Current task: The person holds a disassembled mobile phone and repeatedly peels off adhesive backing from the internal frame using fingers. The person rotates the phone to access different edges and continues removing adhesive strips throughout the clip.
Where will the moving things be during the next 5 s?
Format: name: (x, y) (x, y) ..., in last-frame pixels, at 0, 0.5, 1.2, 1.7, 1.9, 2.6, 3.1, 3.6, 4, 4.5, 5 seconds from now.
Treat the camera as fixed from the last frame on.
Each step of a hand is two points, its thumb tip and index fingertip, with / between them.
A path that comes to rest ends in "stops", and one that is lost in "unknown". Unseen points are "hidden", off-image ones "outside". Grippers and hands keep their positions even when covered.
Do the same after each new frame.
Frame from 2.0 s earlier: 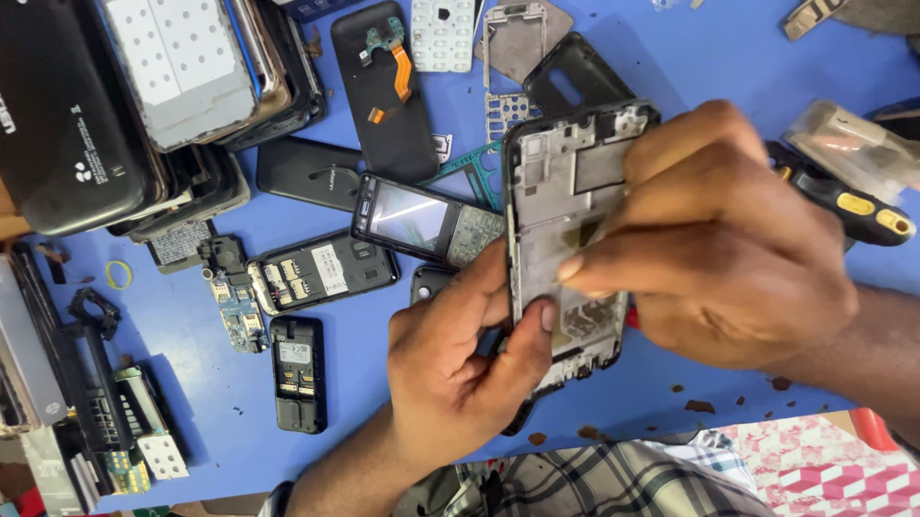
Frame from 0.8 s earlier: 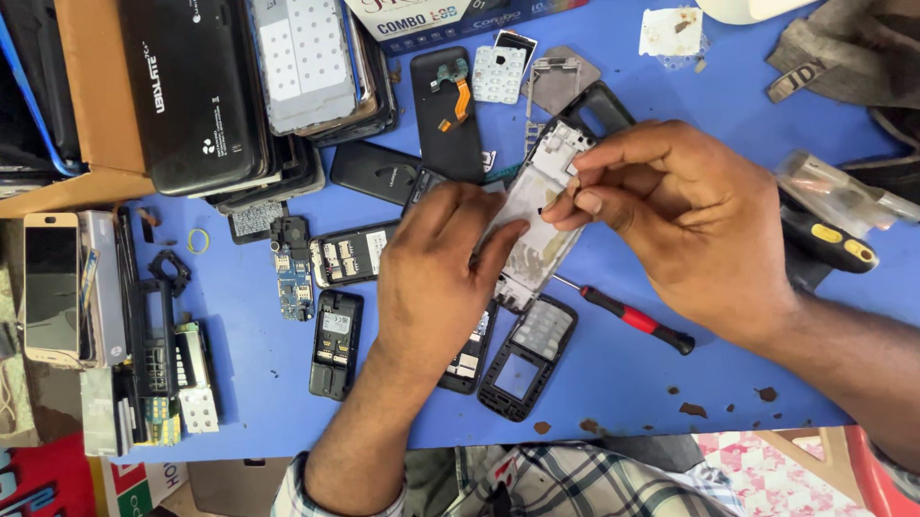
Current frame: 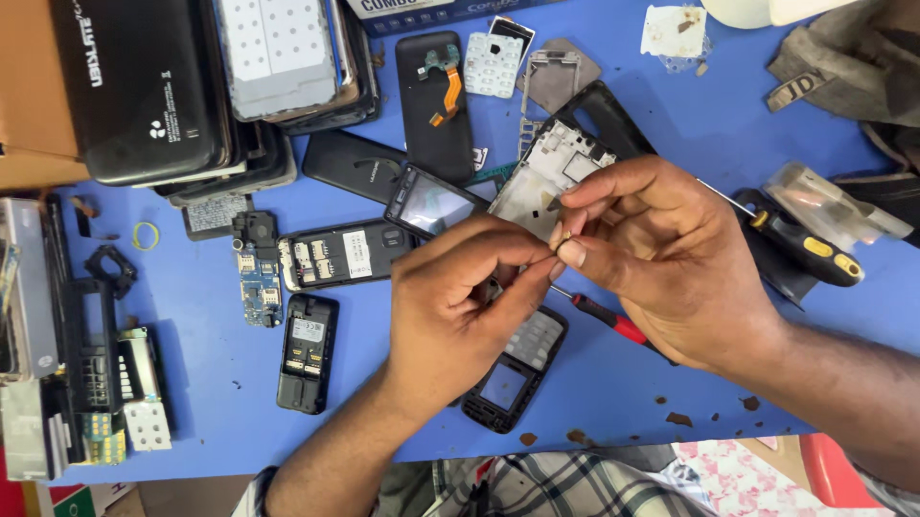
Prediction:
silver phone mid-frame with black rim: (539, 204) (539, 204) (539, 204) (539, 204) (539, 204) (539, 204) (539, 204) (539, 204) (539, 204) (539, 204) (534, 230)
small metal razor blade: (558, 244) (555, 245) (520, 232) (547, 233) (557, 233) (596, 234) (586, 253) (587, 259) (583, 274) hidden hidden
left hand: (552, 267)/(543, 257) (547, 262)/(528, 261) (520, 248)/(500, 246) (545, 263)/(533, 255) (552, 263)/(532, 255) (539, 264)/(521, 226) (541, 280)/(540, 235) (550, 291)/(540, 250) (542, 277)/(532, 251) (479, 250)/(476, 257) (539, 245)/(489, 215)
right hand: (579, 252)/(578, 204) (574, 243)/(585, 196) (712, 124)/(703, 73) (549, 299)/(539, 237) (598, 220)/(592, 227) (606, 238)/(569, 237) (613, 236)/(574, 253) (612, 248)/(578, 265) (610, 268)/(586, 276) (590, 244)/(573, 249) (608, 167)/(601, 172)

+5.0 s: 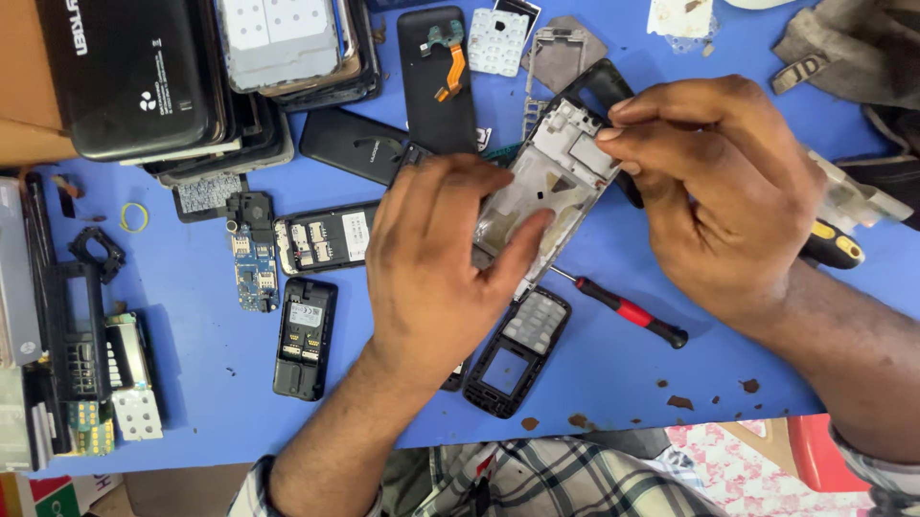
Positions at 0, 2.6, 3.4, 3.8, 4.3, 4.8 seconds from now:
silver phone mid-frame with black rim: (543, 198) (428, 197) (508, 258) (509, 281) (508, 295) (503, 296)
small metal razor blade: hidden hidden (554, 296) (538, 332) (527, 346) (525, 348)
left hand: (548, 215)/(498, 183) (443, 198)/(424, 140) (424, 270)/(549, 173) (437, 311)/(554, 249) (454, 320)/(521, 287) (453, 316)/(525, 284)
right hand: (621, 131)/(617, 134) (590, 397)/(566, 364) (583, 298)/(582, 312) (578, 306)/(556, 324) (568, 315)/(539, 333) (548, 333)/(528, 337)

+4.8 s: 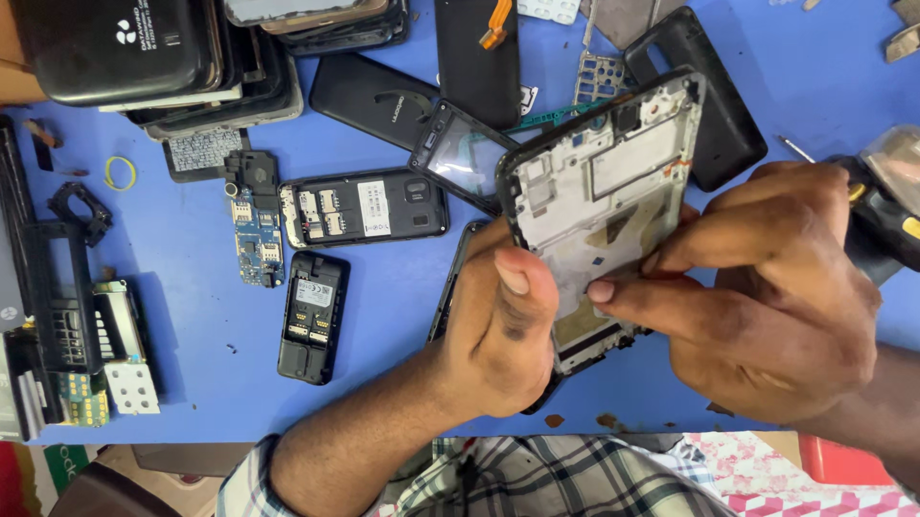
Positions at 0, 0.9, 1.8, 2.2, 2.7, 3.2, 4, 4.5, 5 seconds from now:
silver phone mid-frame with black rim: (601, 233) (585, 231) (583, 235) (581, 236) (579, 237) (583, 243) stops
left hand: (529, 257)/(609, 221) (507, 240)/(598, 202) (513, 255)/(593, 207) (519, 246)/(588, 226) (510, 254)/(589, 228) (527, 277)/(561, 228) (533, 268)/(565, 214) (521, 255)/(599, 219) (525, 265)/(601, 227)
right hand: (629, 287)/(614, 291) (649, 264)/(613, 282) (633, 260)/(608, 277) (639, 274)/(603, 288) (641, 274)/(604, 287) (642, 286)/(609, 291) (642, 280)/(617, 294) (625, 292)/(610, 301) (619, 297)/(606, 297)

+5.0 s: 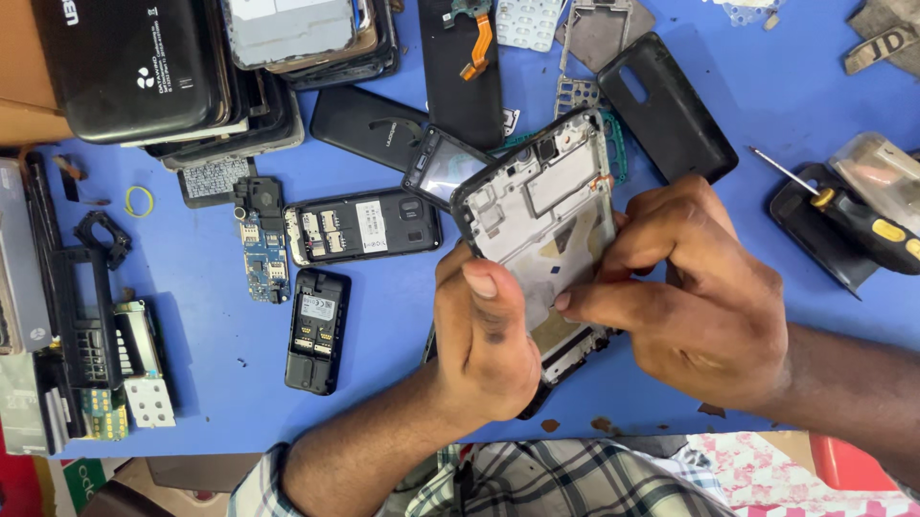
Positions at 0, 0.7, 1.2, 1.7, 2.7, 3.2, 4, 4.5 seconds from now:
left hand: (488, 267)/(567, 236) (497, 263)/(563, 236) (519, 286)/(520, 226) (496, 264)/(558, 252) (506, 257)/(567, 237) (509, 254)/(573, 226) (498, 250)/(569, 236) (495, 247)/(567, 232)

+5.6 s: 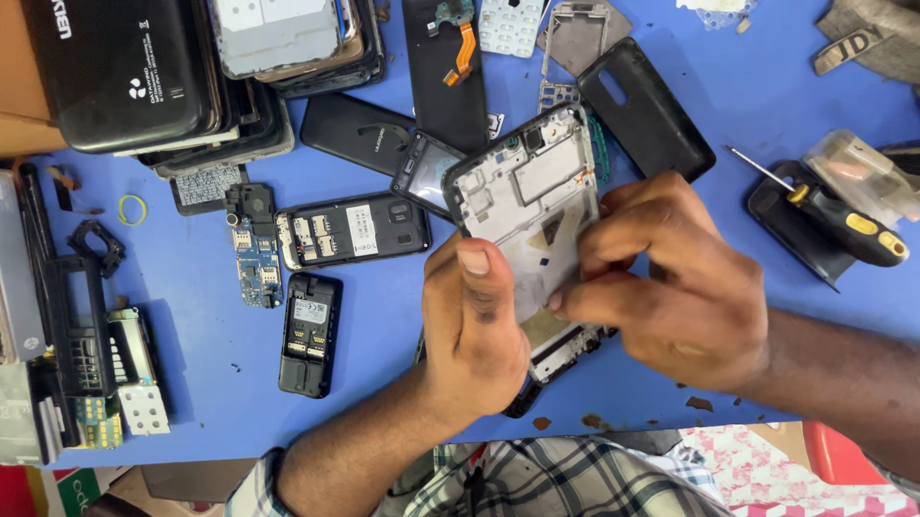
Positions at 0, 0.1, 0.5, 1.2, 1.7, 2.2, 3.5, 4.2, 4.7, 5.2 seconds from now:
left hand: (477, 252)/(552, 238) (477, 253)/(552, 237) (471, 245)/(552, 236) (466, 248)/(534, 253) (466, 251)/(535, 248) (467, 241)/(524, 263) (476, 249)/(540, 253) (461, 240)/(523, 270) (469, 245)/(522, 277) (460, 241)/(524, 267)
right hand: (583, 290)/(563, 290) (581, 282)/(564, 286) (584, 287)/(568, 287) (579, 288)/(558, 291) (574, 297)/(557, 293) (563, 297)/(555, 293) (569, 298)/(556, 294) (567, 305)/(553, 297) (575, 295)/(560, 290) (573, 291)/(560, 291)

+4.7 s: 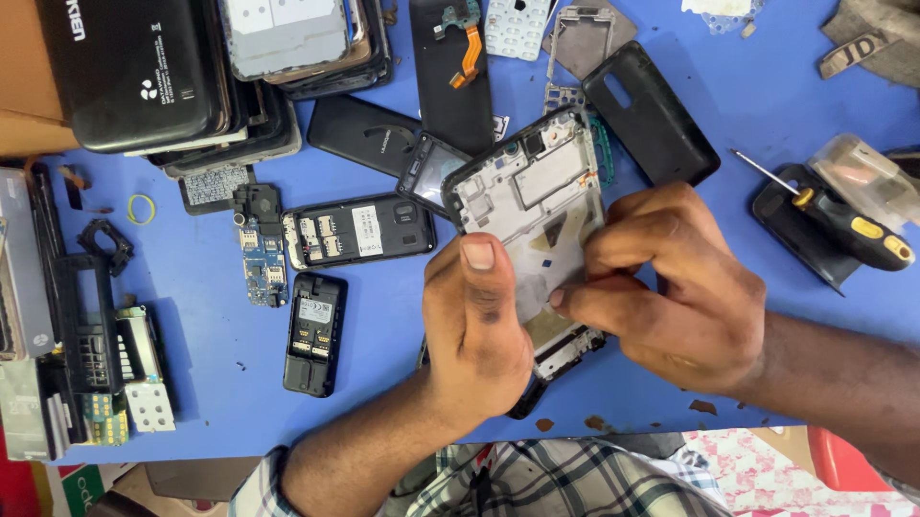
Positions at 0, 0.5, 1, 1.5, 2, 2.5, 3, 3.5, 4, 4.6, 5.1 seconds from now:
silver phone mid-frame with black rim: (540, 243) (536, 241) (533, 241) (536, 242) (538, 239) (535, 236) (536, 232) (537, 234) (530, 233) stops
left hand: (472, 244)/(525, 276) (463, 240)/(526, 266) (467, 240)/(518, 266) (461, 239)/(541, 244) (459, 239)/(533, 251) (458, 237)/(522, 267) (463, 237)/(514, 274) (473, 242)/(541, 236) (469, 242)/(542, 218) (465, 242)/(538, 225) (462, 240)/(535, 224)

